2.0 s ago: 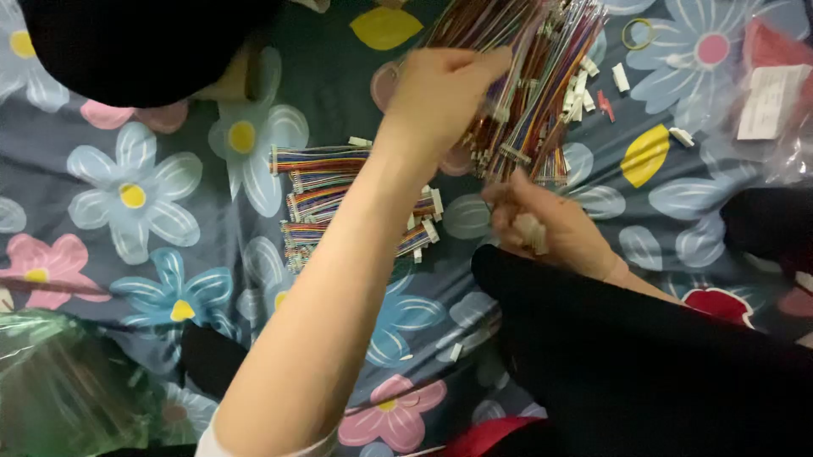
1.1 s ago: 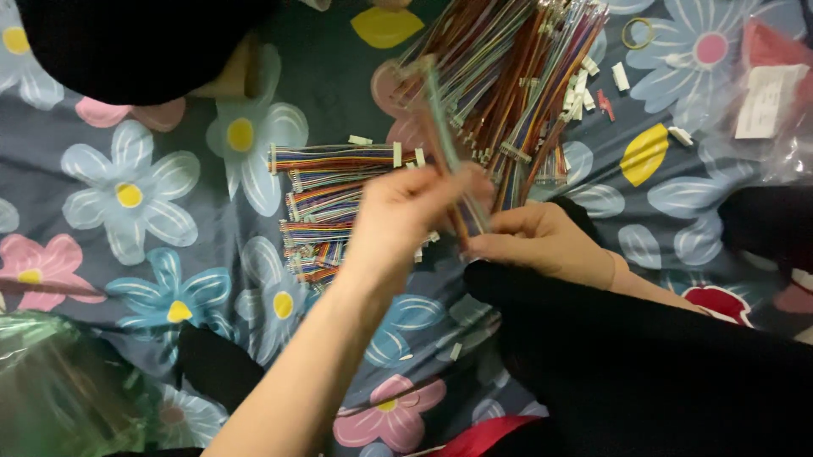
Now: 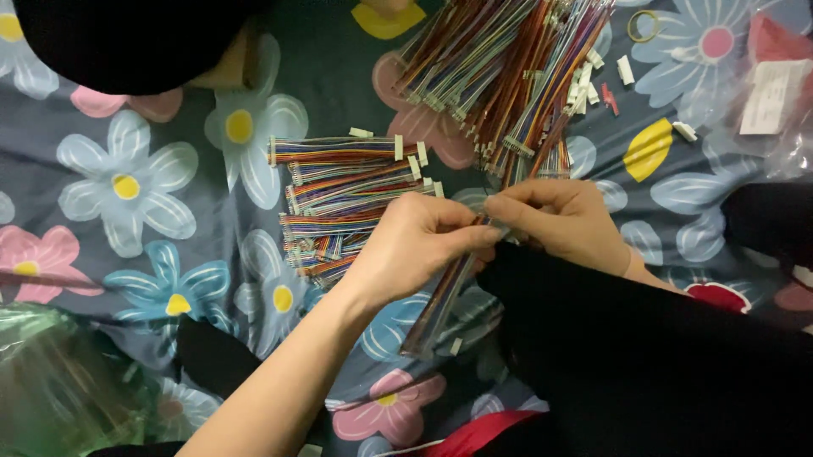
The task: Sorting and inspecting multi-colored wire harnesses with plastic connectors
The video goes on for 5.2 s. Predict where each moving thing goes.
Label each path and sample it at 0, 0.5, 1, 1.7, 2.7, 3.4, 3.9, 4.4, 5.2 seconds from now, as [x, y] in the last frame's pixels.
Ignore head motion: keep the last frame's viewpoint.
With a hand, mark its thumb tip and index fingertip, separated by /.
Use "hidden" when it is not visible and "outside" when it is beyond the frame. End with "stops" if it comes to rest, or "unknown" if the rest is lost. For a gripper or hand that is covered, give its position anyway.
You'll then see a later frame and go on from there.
multicolored wire harness: [446, 289] [450, 285] [453, 285] [448, 275] [428, 283] [421, 277] [420, 277] [421, 280] [391, 293]
white plastic connector: hidden hidden hidden hidden hidden hidden hidden [470, 240] [472, 258]
left hand: [500, 232]/[494, 247] [493, 238]/[493, 241] [498, 242]/[499, 245] [493, 226]/[495, 232] [484, 258]/[490, 261] [475, 249]/[479, 253] [474, 247]/[480, 253] [479, 268]/[487, 271] [455, 280]/[457, 286]
right hand: [489, 203]/[484, 203] [487, 213]/[474, 217] [495, 210]/[489, 219] [500, 195]/[488, 203] [483, 240]/[469, 230] [485, 234]/[469, 222] [475, 251]/[460, 233] [475, 258]/[457, 244] [477, 266]/[461, 255]

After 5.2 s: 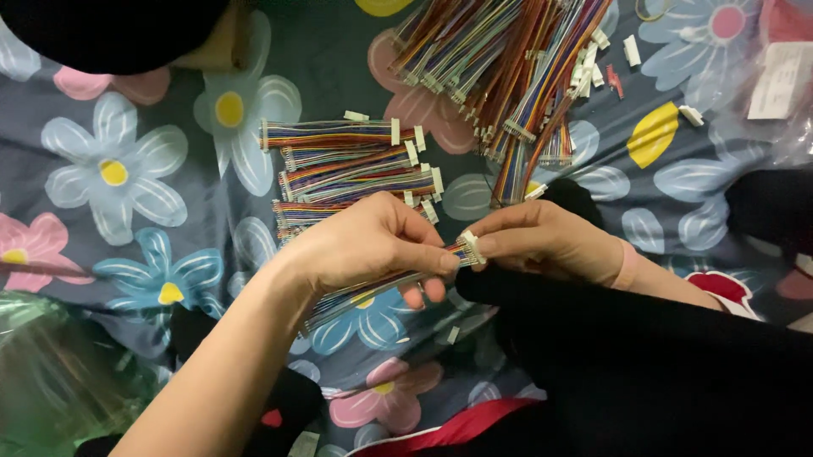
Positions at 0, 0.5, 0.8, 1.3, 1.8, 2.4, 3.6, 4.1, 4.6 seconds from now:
multicolored wire harness: [387, 283] [385, 283] [385, 284] [383, 290] [388, 284] [391, 270] [390, 240] [361, 222] [361, 222]
white plastic connector: [471, 248] [468, 249] [467, 248] [467, 249] [465, 245] [469, 235] [457, 222] hidden hidden
handful of white plastic connectors: hidden hidden [520, 231] [519, 232] [517, 230] [522, 224] hidden [522, 222] [544, 204]
left hand: [454, 271]/[456, 277] [451, 268]/[452, 275] [455, 268]/[451, 278] [458, 266]/[451, 280] [462, 262]/[458, 277] [454, 248]/[451, 275] [454, 227]/[439, 247] [476, 104]/[460, 124] [513, 136]/[494, 148]
right hand: [476, 256]/[459, 245] [471, 257]/[455, 240] [467, 254]/[456, 241] [470, 252]/[464, 241] [472, 250]/[466, 245] [468, 243]/[464, 224] [466, 224]/[464, 213] [487, 185]/[481, 201] [535, 157]/[523, 167]

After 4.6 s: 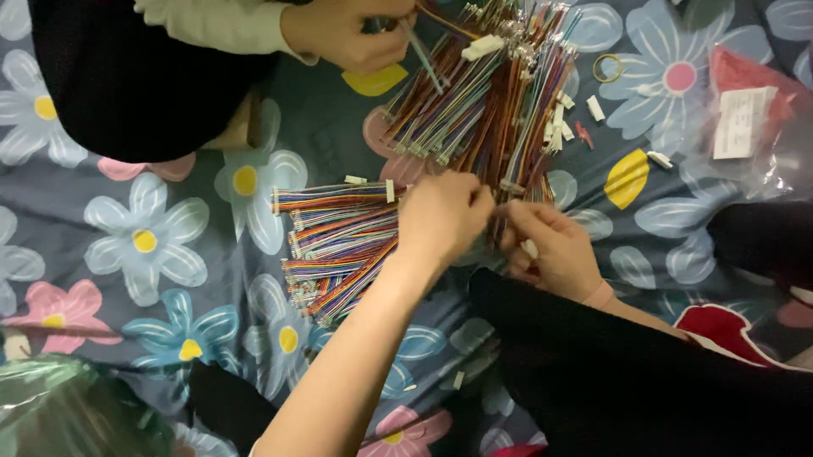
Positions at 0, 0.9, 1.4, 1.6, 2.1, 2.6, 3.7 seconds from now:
multicolored wire harness: hidden hidden [494, 190] [474, 185] [461, 168] [436, 180] [423, 314]
handful of white plastic connectors: [528, 249] [550, 244] [560, 224] [565, 214] [531, 250] [518, 258] hidden
left hand: [489, 191]/[476, 201] [501, 208]/[500, 199] [472, 204]/[482, 187] [461, 224]/[463, 195] [468, 241]/[462, 236] [473, 241]/[483, 230] [472, 270]/[468, 291]
right hand: [515, 206]/[506, 216] [527, 201]/[524, 201] [498, 199]/[509, 257] [558, 155]/[532, 156] [480, 243]/[465, 245] [473, 272]/[473, 270] [467, 235]/[448, 250]

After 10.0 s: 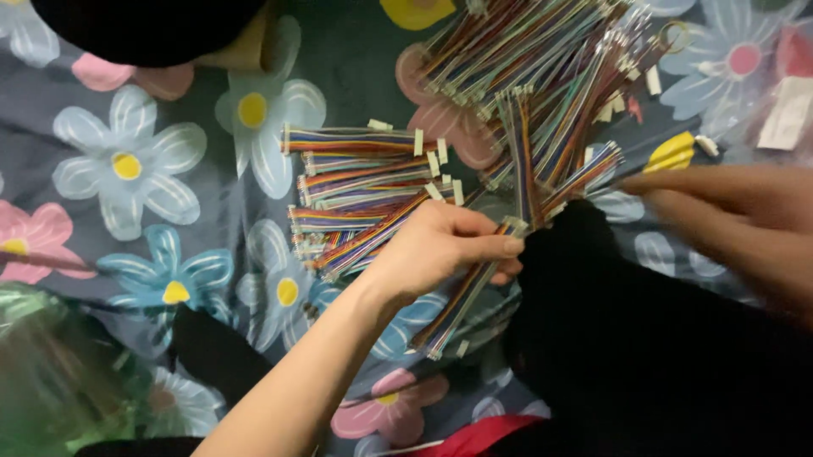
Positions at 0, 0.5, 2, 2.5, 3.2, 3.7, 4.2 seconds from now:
multicolored wire harness: [470, 289] [471, 299] [451, 283] [450, 279] [460, 260] [464, 251] [421, 263]
left hand: [523, 246]/[504, 275] [529, 257]/[518, 280] [501, 235]/[498, 239] [510, 233]/[508, 238] [510, 217]/[514, 225] [508, 216]/[510, 221] [490, 228]/[495, 228]
right hand: [653, 195]/[615, 183] [527, 224]/[507, 230] [502, 215]/[495, 204] [500, 201]/[489, 202] [515, 184]/[506, 207] [517, 184]/[517, 226] [502, 230]/[480, 205]

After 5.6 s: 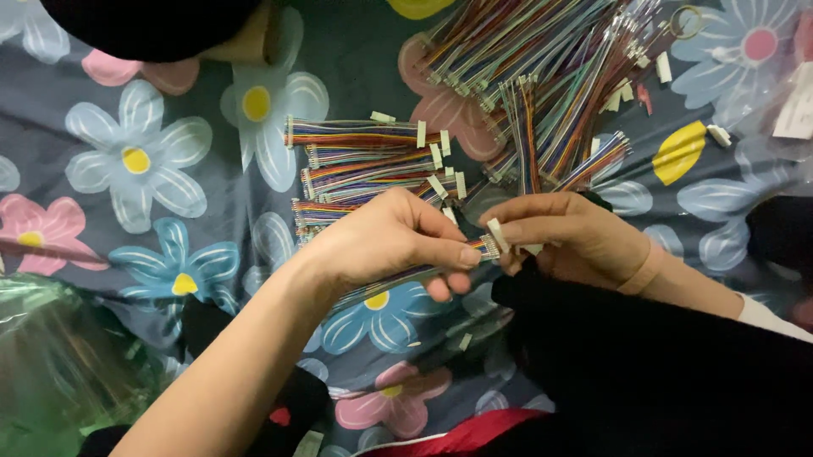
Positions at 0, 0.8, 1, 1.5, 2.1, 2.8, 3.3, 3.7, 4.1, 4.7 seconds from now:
multicolored wire harness: [413, 273] [407, 272] [408, 272] [408, 274] [412, 278] [412, 254] [415, 255] [398, 247] [368, 250] hidden
white plastic connector: [498, 236] [486, 242] [487, 245] [482, 245] [486, 241] [489, 232] [488, 229] [452, 227] hidden hidden
handful of white plastic connectors: [531, 248] [527, 240] [526, 238] [524, 233] [532, 233] [536, 222] [533, 223] hidden hidden hidden
left hand: [473, 262]/[477, 265] [469, 262]/[468, 267] [476, 266]/[468, 272] [474, 271]/[463, 275] [482, 261]/[480, 275] [475, 238]/[472, 264] [478, 240]/[469, 266] [420, 195]/[431, 197] [490, 218]/[490, 212] [487, 181]/[496, 172]
right hand: [504, 235]/[484, 226] [494, 248]/[474, 230] [498, 245]/[480, 228] [491, 247]/[480, 233] [488, 245]/[485, 231] [488, 235]/[488, 221] [491, 234]/[487, 220] [561, 167]/[556, 178] [528, 205]/[541, 205] [484, 219]/[487, 246]

